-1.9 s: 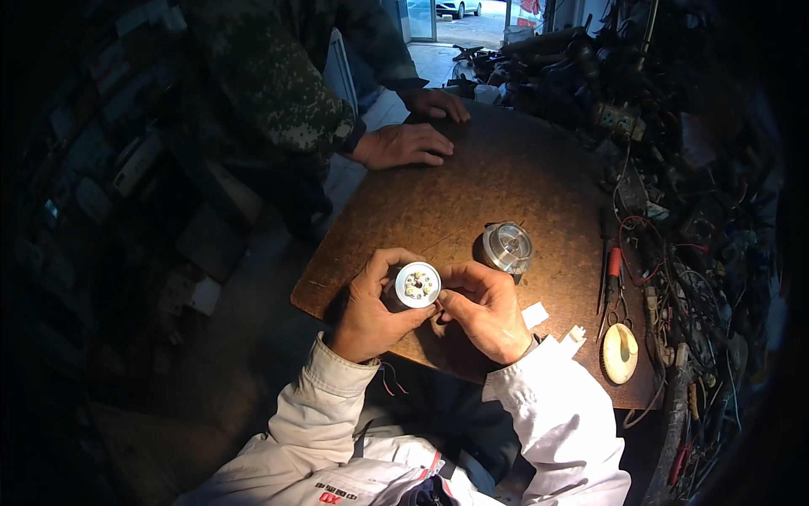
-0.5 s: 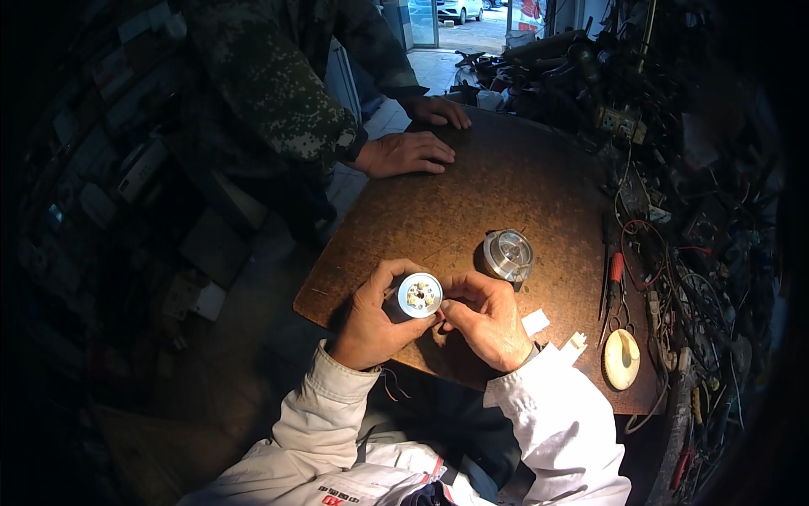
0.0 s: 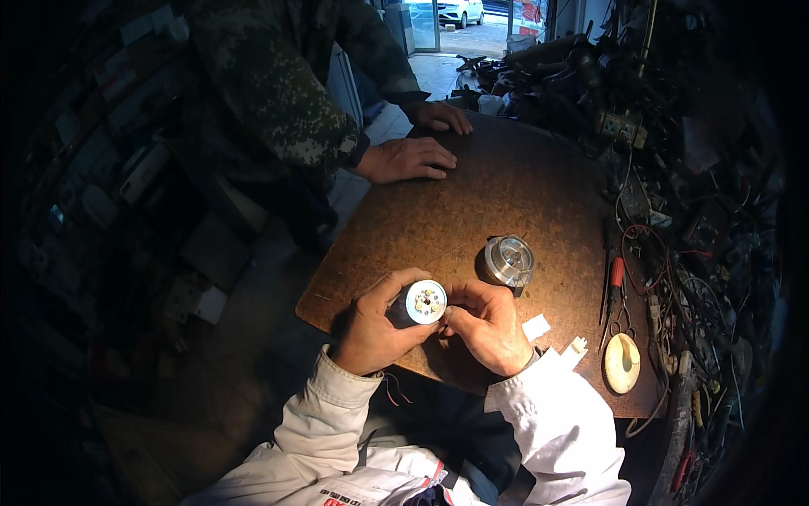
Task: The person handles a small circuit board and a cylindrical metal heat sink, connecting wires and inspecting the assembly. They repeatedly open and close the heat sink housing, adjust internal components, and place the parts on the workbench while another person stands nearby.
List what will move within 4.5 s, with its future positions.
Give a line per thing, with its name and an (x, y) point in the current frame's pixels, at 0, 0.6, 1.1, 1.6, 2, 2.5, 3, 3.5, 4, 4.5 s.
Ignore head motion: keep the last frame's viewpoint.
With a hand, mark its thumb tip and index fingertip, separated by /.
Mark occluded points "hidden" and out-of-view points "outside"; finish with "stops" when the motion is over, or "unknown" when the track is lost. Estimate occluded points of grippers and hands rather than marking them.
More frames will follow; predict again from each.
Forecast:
cylindrical LED heat sink with wired circuit board: (423, 302) (425, 301) (424, 299) (425, 299) (426, 300) (423, 300) (423, 301) (422, 301) (420, 302) (406, 297)
right hand: (448, 315)/(435, 296) (447, 314)/(435, 295) (444, 313)/(434, 298) (445, 313)/(436, 300) (448, 313)/(437, 295) (447, 313)/(438, 292) (447, 313)/(437, 294) (447, 313)/(436, 293) (447, 314)/(434, 292) (549, 341)/(561, 302)

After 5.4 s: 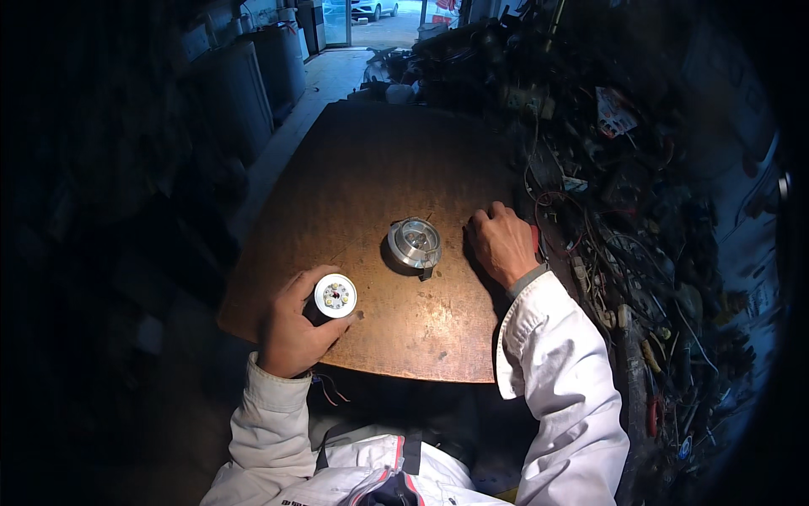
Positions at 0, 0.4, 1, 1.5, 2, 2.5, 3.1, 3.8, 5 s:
cylindrical LED heat sink with wired circuit board: (334, 296) (329, 303) (390, 260) (413, 237) (415, 241) stops
round metal lamp housing with lens: (415, 243) (411, 244) (443, 200) stops
left hand: (352, 317)/(338, 272) (347, 324)/(332, 277) (402, 299)/(405, 236) (421, 262)/(426, 211) (422, 263)/(424, 215) (421, 268)/(424, 217) (425, 267)/(425, 223) (426, 269)/(425, 224) (424, 265)/(417, 227)
right hand: (474, 232)/(482, 225) (403, 270)/(431, 205) (449, 223)/(468, 190) (433, 238)/(428, 228) (431, 239)/(428, 229) (435, 234)/(428, 230) (435, 235)/(427, 232) (433, 236)/(426, 232) (423, 241)/(422, 230)

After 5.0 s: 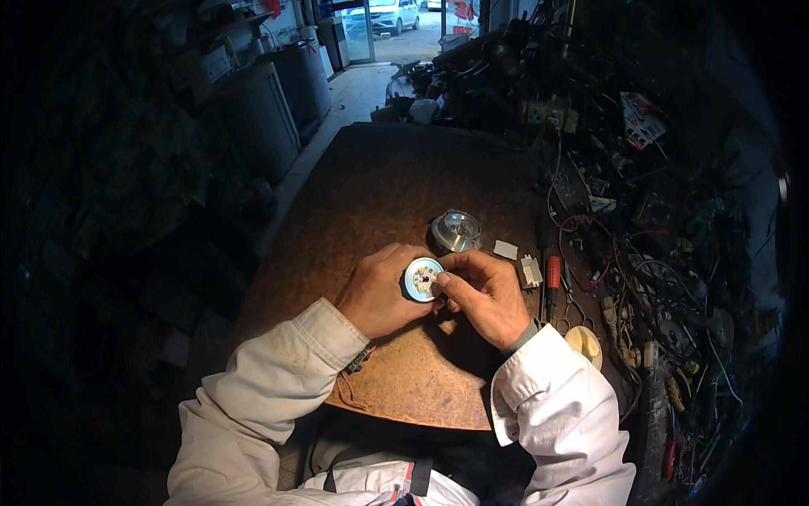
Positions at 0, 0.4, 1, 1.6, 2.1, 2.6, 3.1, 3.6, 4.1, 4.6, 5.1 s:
left hand: (438, 301)/(431, 261) (440, 298)/(428, 251) (424, 289)/(417, 243) (424, 289)/(418, 246) (425, 286)/(430, 243) (426, 288)/(428, 246) (429, 289)/(429, 248) stops
right hand: (435, 278)/(437, 264) (418, 304)/(436, 259) (444, 285)/(447, 240) (443, 287)/(447, 245) stops

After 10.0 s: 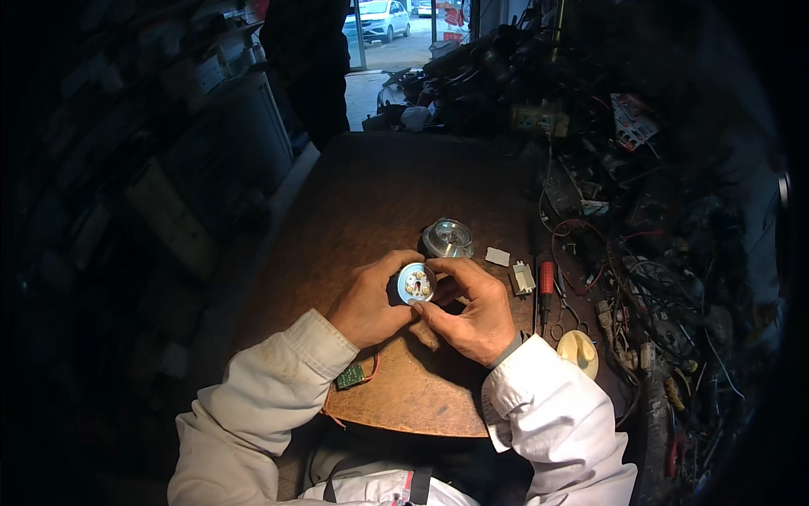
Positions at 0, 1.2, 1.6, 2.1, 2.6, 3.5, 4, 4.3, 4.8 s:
left hand: (419, 304)/(421, 259) (417, 294)/(413, 249) (427, 292)/(421, 245) (432, 298)/(428, 249) (416, 280)/(426, 251) (406, 272)/(425, 258) (404, 272)/(425, 255) (409, 272)/(428, 255) (419, 279)/(433, 258)
right hand: (418, 304)/(427, 264) (462, 268)/(481, 235) (445, 277)/(450, 254) (431, 285)/(431, 271) (432, 286)/(433, 267) (423, 300)/(430, 274) stops

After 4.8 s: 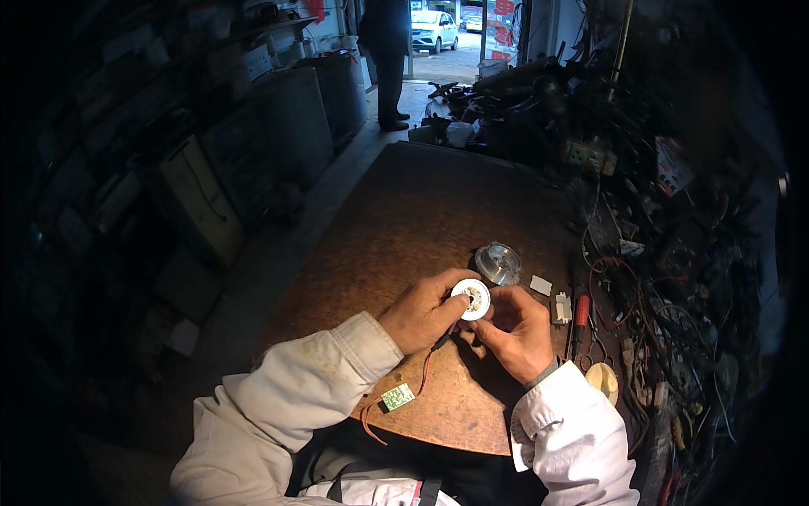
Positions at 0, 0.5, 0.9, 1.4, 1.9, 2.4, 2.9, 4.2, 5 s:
cylindrical LED heat sink with wired circuit board: (469, 300) (467, 307) (472, 315) (489, 301) (488, 308) (479, 298) (482, 301) (484, 298) (490, 295)
left hand: (467, 297)/(480, 278) (461, 300)/(475, 279) (463, 309)/(478, 281) (466, 305)/(473, 282) (488, 339)/(489, 284) (472, 317)/(480, 275) (470, 290)/(476, 276) (473, 292)/(475, 275) (478, 311)/(478, 268)
right hand: (470, 321)/(481, 295) (462, 331)/(479, 293) (457, 339)/(474, 294) (476, 320)/(499, 290) (469, 323)/(499, 291) (469, 323)/(495, 277) (476, 322)/(498, 281) (470, 321)/(491, 280) (516, 289)/(472, 293)

